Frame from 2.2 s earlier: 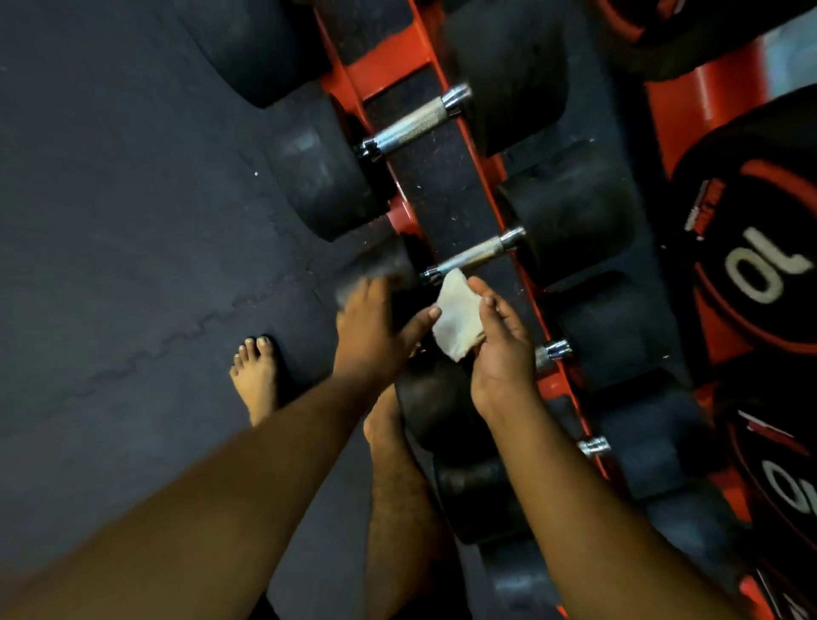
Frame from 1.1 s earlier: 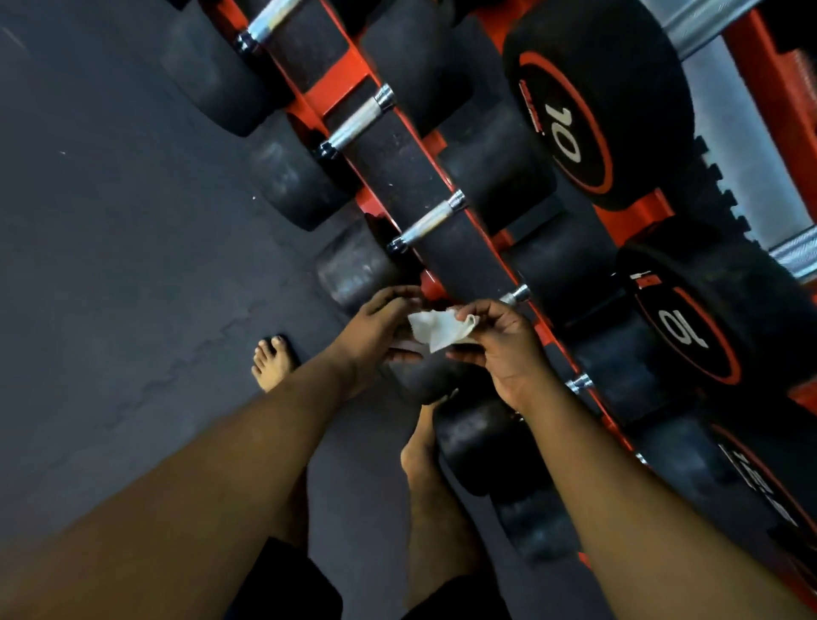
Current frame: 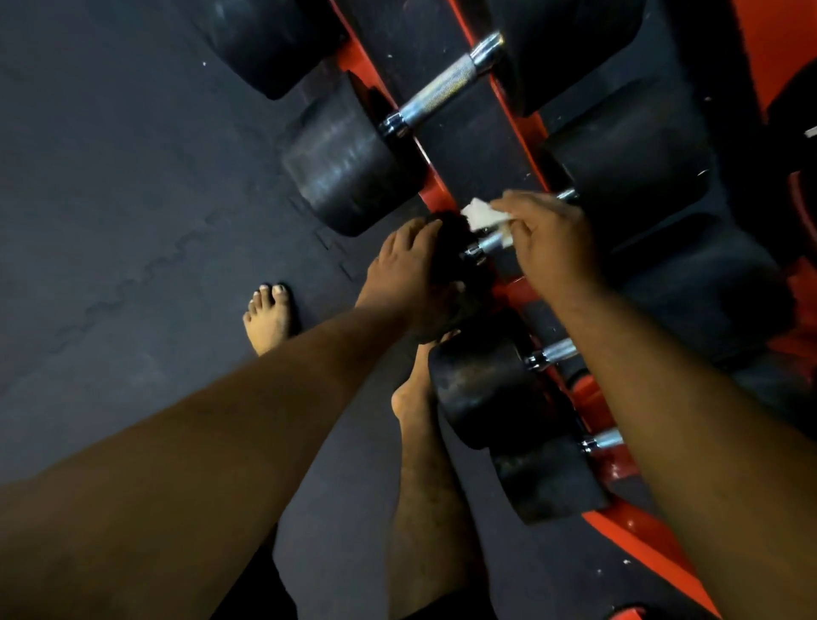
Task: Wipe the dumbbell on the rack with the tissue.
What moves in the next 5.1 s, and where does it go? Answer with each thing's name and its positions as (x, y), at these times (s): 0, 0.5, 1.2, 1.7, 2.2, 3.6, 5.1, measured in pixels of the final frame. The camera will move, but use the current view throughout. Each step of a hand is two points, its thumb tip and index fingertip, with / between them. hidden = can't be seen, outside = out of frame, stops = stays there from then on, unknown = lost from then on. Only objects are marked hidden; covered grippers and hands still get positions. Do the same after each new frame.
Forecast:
white tissue: (484, 215) (507, 222) (466, 244) (512, 226) (486, 245) (486, 248) (523, 246)
left hand: (457, 284)/(433, 220) (460, 315)/(415, 221) stops
right hand: (516, 224)/(498, 205) (536, 255)/(521, 217) (482, 257)/(464, 234) (501, 264)/(477, 232) (495, 278)/(483, 240) (497, 280)/(467, 249) (521, 250)/(531, 233)

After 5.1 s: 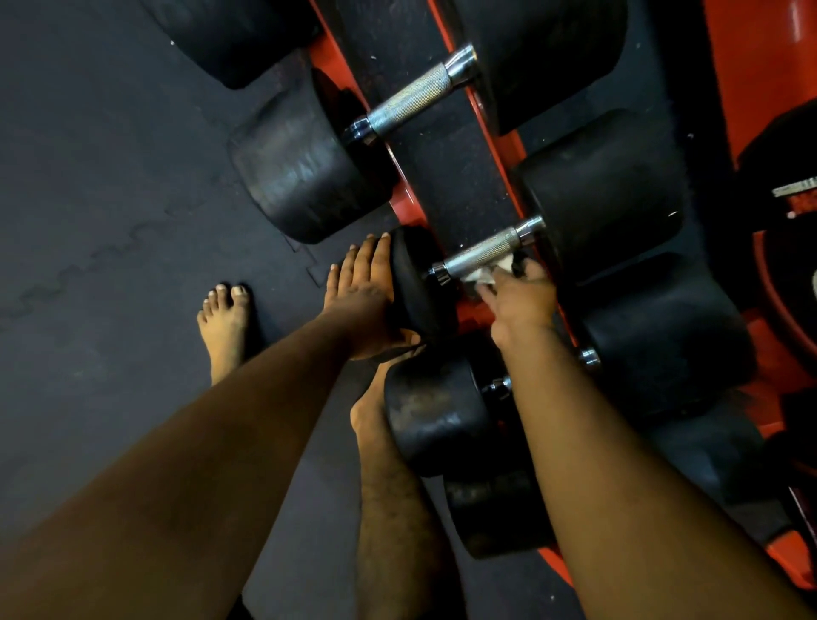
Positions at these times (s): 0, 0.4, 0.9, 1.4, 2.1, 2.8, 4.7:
white tissue: (490, 270) (521, 258) (482, 259) (474, 275) (483, 334) (519, 397) hidden
left hand: (417, 337)/(378, 230) (419, 337)/(378, 230) (416, 338)/(381, 231) (416, 337)/(381, 231) (415, 337)/(377, 250) (488, 453)/(448, 345) (487, 456)/(451, 345)
right hand: (487, 273)/(499, 257) (518, 251)/(519, 243) (469, 240)/(469, 241) (479, 278)/(475, 273) (503, 349)/(485, 316) (517, 381)/(518, 382) (558, 336)/(559, 343)

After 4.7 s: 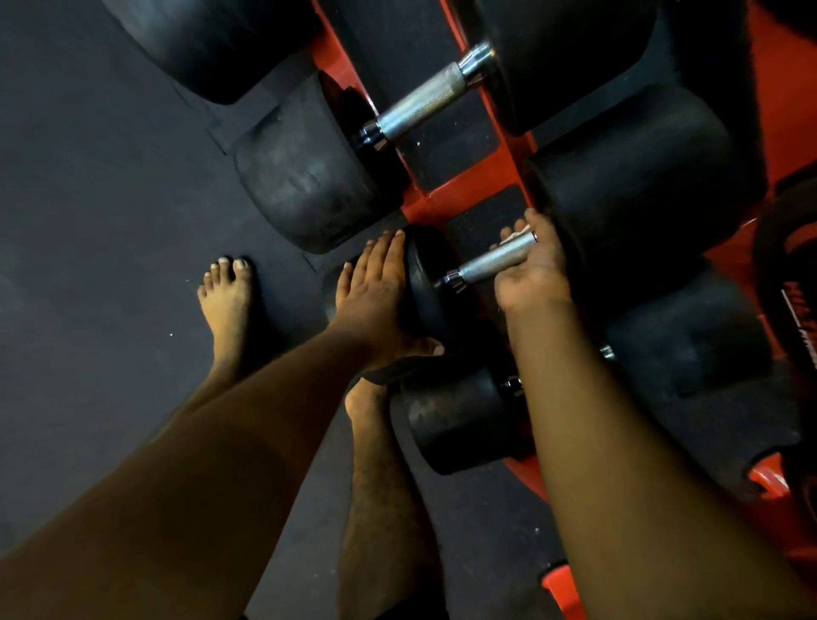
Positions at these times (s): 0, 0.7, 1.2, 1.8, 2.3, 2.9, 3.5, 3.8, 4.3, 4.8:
white tissue: hidden hidden (470, 269) (521, 237) (481, 258) (499, 259) (531, 260) (522, 234) (481, 291) (590, 395)
left hand: (439, 350)/(393, 226) (439, 350)/(394, 225) (441, 349)/(393, 226) (439, 349)/(394, 226) (439, 349)/(395, 227) (437, 346)/(394, 226) (437, 346)/(397, 227) (435, 345)/(399, 226) (442, 342)/(396, 234) (508, 455)/(479, 364)
right hand: (519, 210)/(521, 219) (504, 227)/(501, 232) (465, 255)/(461, 267) (493, 279)/(479, 248) (488, 302)/(456, 275) (500, 282)/(485, 248) (505, 263)/(525, 244) (540, 225)/(525, 226) (473, 291)/(466, 292) (585, 405)/(584, 388)

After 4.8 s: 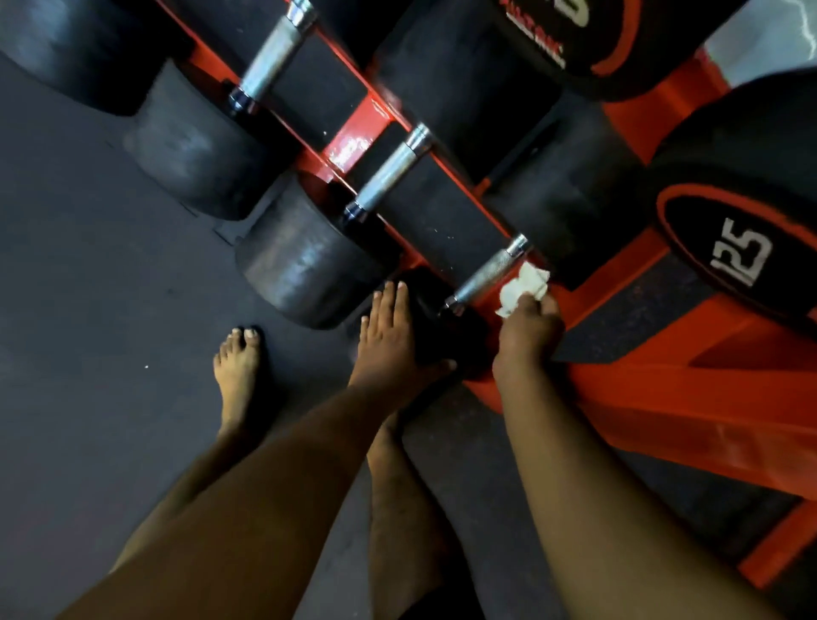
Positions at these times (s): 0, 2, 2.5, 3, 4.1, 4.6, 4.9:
white tissue: (523, 288) hidden (473, 307) (487, 257) (463, 305) (488, 303) (470, 274)

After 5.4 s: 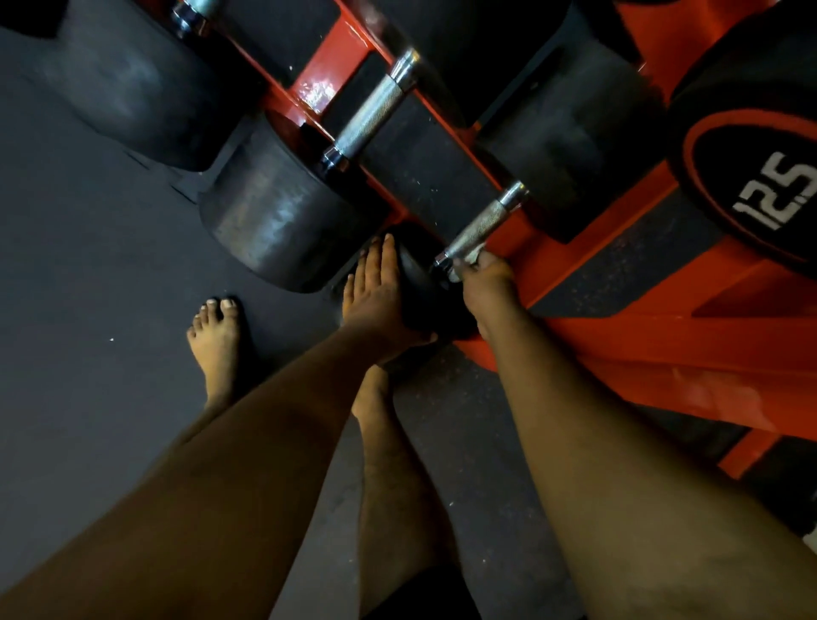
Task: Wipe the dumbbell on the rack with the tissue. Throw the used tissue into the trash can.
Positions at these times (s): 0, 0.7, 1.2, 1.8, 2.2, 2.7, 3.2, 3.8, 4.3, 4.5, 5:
white tissue: (470, 261) hidden hidden hidden hidden hidden hidden outside outside outside outside

